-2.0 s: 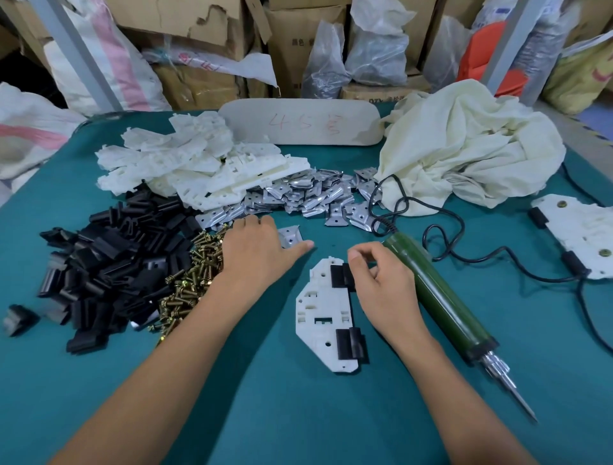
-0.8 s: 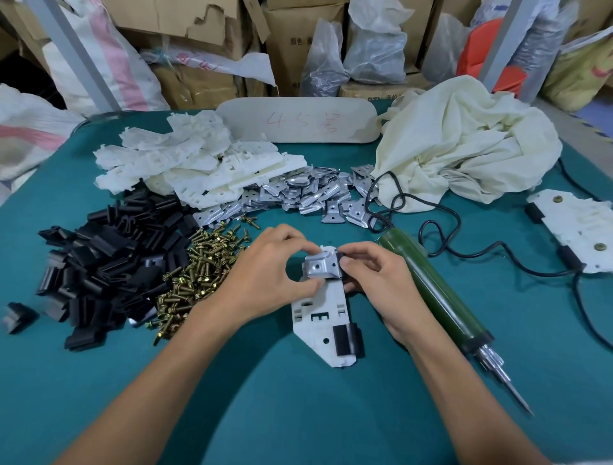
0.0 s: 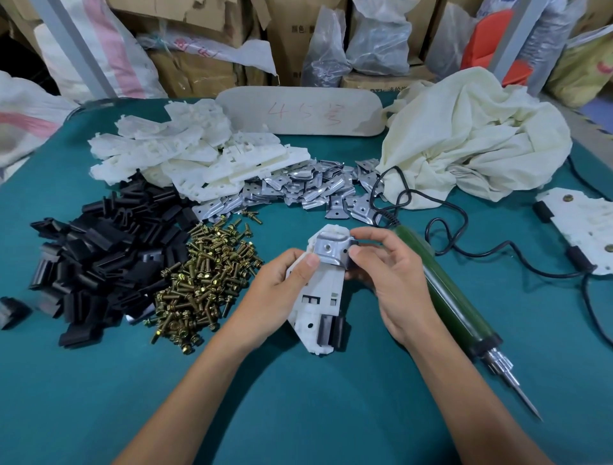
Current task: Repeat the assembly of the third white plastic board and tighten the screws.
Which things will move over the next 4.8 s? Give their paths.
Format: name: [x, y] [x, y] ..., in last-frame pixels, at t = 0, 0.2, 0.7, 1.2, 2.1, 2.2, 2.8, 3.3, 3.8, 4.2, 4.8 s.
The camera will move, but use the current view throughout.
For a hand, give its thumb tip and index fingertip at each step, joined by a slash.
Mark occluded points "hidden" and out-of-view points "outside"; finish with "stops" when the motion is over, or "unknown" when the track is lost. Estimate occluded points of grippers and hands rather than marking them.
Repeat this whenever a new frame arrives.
white plastic board with black clips: [319, 292] [319, 294] [324, 296] [323, 300] [330, 299] [332, 299] [332, 300] [334, 300] [333, 298] [333, 298] [337, 294]
silver metal bracket: hidden hidden hidden hidden hidden hidden [343, 219] [307, 225] [296, 225] [332, 318] [335, 324]
left hand: [317, 254]/[323, 272] [314, 255]/[322, 275] [312, 255]/[324, 275] [328, 209]/[325, 215] [336, 208]/[323, 207] [336, 204]/[322, 204] [341, 215]/[333, 200] [281, 224]/[296, 220] [303, 233]/[292, 222] [336, 339]/[326, 304] [342, 342]/[332, 304]
right hand: [349, 249]/[349, 236] [347, 249]/[346, 235] [345, 249]/[346, 234] [349, 252]/[344, 246] [353, 249]/[348, 244] [353, 249]/[348, 244] [354, 247]/[349, 243] [352, 247]/[350, 243] [374, 272]/[366, 267] [372, 303]/[359, 308] [365, 312]/[352, 312]

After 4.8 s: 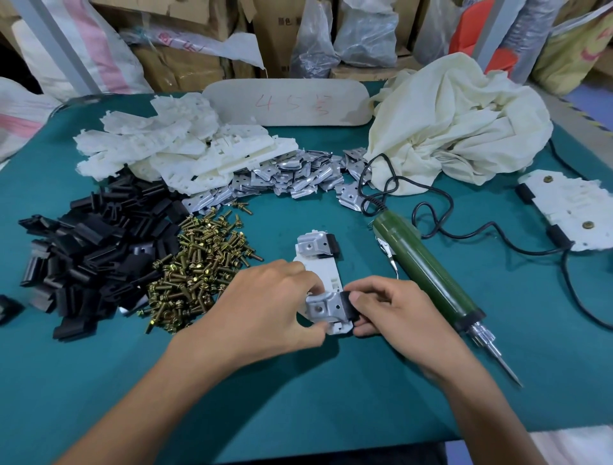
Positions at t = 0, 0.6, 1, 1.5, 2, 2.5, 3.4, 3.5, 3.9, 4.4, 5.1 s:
white plastic board with black clips: [325, 274] [317, 255] [312, 237] [310, 241] [305, 239] [308, 244] [327, 296] [326, 290] [305, 291] stops
silver metal bracket: [314, 246] [315, 220] [322, 201] [319, 205] [316, 203] [314, 211] hidden hidden hidden hidden hidden
silver metal bracket: [326, 307] [324, 284] [328, 272] [328, 275] [323, 279] [322, 277] hidden hidden hidden hidden hidden
left hand: [332, 322]/[323, 288] [330, 305]/[318, 264] [323, 290]/[308, 248] [322, 295]/[306, 258] [319, 291]/[317, 259] [318, 290]/[315, 259] [322, 271]/[330, 263] [321, 263]/[327, 257] [199, 230]/[199, 242] [201, 241]/[200, 242] [262, 278]/[261, 272]
right hand: [354, 294]/[342, 295] [346, 281]/[347, 260] [346, 271]/[344, 254] [347, 274]/[341, 257] [343, 275]/[336, 255] [339, 275]/[335, 254] [381, 253]/[362, 247] [373, 252]/[360, 242] [270, 245]/[260, 236] [243, 240]/[241, 243] [316, 230]/[309, 229]

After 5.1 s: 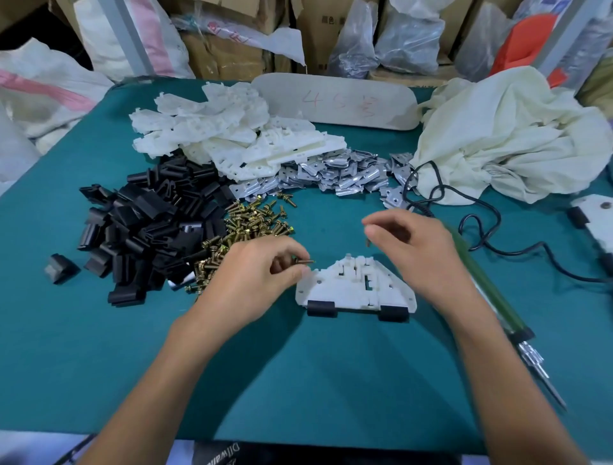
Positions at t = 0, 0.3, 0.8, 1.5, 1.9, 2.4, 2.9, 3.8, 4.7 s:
white plastic board with black clips: [355, 288] [355, 288] [355, 288] [355, 288] [355, 288] [355, 288] [355, 288] [370, 285] [371, 278]
brass screw: [303, 262] [313, 269] [318, 275] [320, 274] [320, 274] hidden hidden hidden hidden
brass screw: [369, 241] [397, 282] [393, 282] [396, 282] [396, 283] [393, 278] stops
green electric screwdriver: [484, 283] [484, 283] [484, 283] [484, 283] [484, 283] [484, 283] [484, 283] [517, 243] [511, 151]
left hand: [309, 269]/[309, 263] [308, 263]/[319, 263] [314, 269]/[323, 261] [330, 285]/[333, 266] [329, 281]/[333, 253] [328, 280]/[331, 253] [325, 282]/[335, 259] [381, 307]/[365, 255] [379, 307]/[364, 239]
right hand: [367, 229]/[362, 226] [397, 272]/[396, 268] [391, 286]/[391, 278] [387, 289]/[393, 266] [389, 292]/[392, 265] [391, 290]/[392, 264] [389, 287]/[393, 264] [524, 225]/[493, 257] [450, 152]/[461, 161]

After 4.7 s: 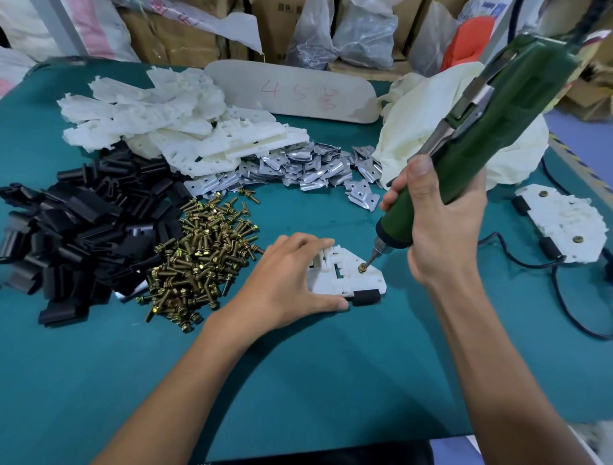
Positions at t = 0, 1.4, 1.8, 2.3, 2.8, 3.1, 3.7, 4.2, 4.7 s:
white plastic board with black clips: [340, 274] [340, 275] [338, 275] [337, 275] [319, 305] [329, 316] [357, 281] [356, 281] [352, 282]
brass screw: hidden hidden hidden hidden [307, 331] [325, 345] [388, 273] [387, 273] [383, 274]
brass screw: [362, 268] [362, 268] [362, 268] [362, 268] [325, 260] hidden hidden hidden hidden
green electric screwdriver: [474, 144] [454, 138] [449, 138] [456, 141] [536, 143] [542, 148] [535, 141] [506, 143] [498, 143]
left hand: [349, 303]/[332, 235] [350, 305]/[334, 237] [351, 303]/[331, 236] [351, 302]/[331, 236] [335, 270]/[294, 231] [265, 293]/[358, 257] [378, 313]/[345, 251] [375, 312]/[345, 256] [368, 314]/[343, 254]
right hand: [416, 145]/[424, 154] [381, 163]/[385, 183] [377, 164]/[385, 182] [394, 141]/[396, 164] [473, 131]/[461, 162] [476, 141]/[462, 170] [439, 146]/[448, 170] [415, 155]/[428, 177] [415, 159]/[421, 178]

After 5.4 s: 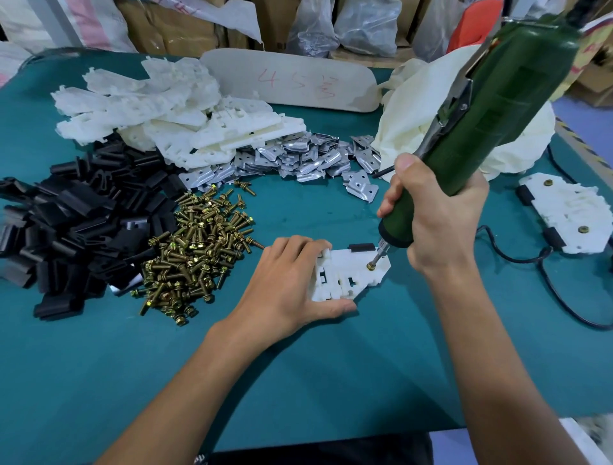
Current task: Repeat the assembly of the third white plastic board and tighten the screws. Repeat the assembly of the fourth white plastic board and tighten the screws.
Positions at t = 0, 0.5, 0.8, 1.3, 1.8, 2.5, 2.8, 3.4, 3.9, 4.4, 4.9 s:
white plastic board with black clips: [342, 274] [339, 274] [340, 272] [337, 271] [331, 268] [416, 237] [576, 189] [558, 209] [552, 211] [585, 200] [585, 200]
silver metal bracket: hidden hidden hidden hidden hidden [385, 198] [547, 148] [530, 181] [529, 185] [540, 183] [540, 183]
silver metal bracket: hidden hidden hidden hidden hidden [431, 274] [574, 229] [558, 232] [551, 235] [574, 229] [574, 229]
green electric screwdriver: [474, 134] [472, 130] [488, 129] [443, 248] [451, 264] stops
left hand: [358, 305]/[331, 247] [355, 303]/[328, 245] [357, 302]/[328, 244] [355, 301]/[329, 243] [355, 295]/[327, 232] [304, 233]/[303, 222] [308, 239]/[310, 230] [309, 240]/[311, 232] [309, 245]/[314, 239] [307, 240]/[310, 242] [242, 130]/[230, 113]
right hand: [396, 155]/[404, 172] [402, 146]/[408, 162] [424, 129]/[424, 152] [414, 247]/[439, 255] [363, 303]/[346, 254] [420, 218]/[418, 218] [587, 168]/[585, 172] [554, 192]/[574, 190] [554, 202]/[591, 187] [375, 193]/[366, 216] [341, 216]/[338, 246]

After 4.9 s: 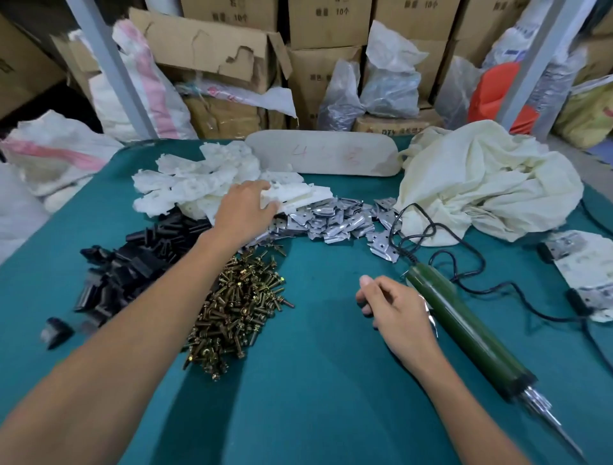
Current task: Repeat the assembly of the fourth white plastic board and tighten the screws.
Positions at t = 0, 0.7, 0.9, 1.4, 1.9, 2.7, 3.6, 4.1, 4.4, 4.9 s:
white plastic board: [278, 198] [282, 172] [339, 257] [351, 313] [342, 341] [348, 338] stops
black plastic clip: hidden hidden hidden hidden hidden hidden hidden [331, 283] [349, 290] [365, 281]
left hand: [276, 201]/[266, 187] [254, 167]/[258, 190] [314, 240]/[302, 273] [331, 306]/[312, 284] [315, 305]/[317, 283] [185, 271]/[212, 247] [201, 268]/[205, 259] [347, 287]/[354, 278] [356, 280]/[361, 274] [359, 344]/[349, 311]
right hand: [363, 278]/[362, 306] [364, 276]/[362, 304] [380, 265]/[363, 281] [368, 289]/[370, 280] [346, 313]/[347, 307] [362, 290]/[363, 293] [364, 292]/[363, 299] [363, 294]/[356, 280] [360, 302]/[353, 279] [374, 285]/[374, 270]

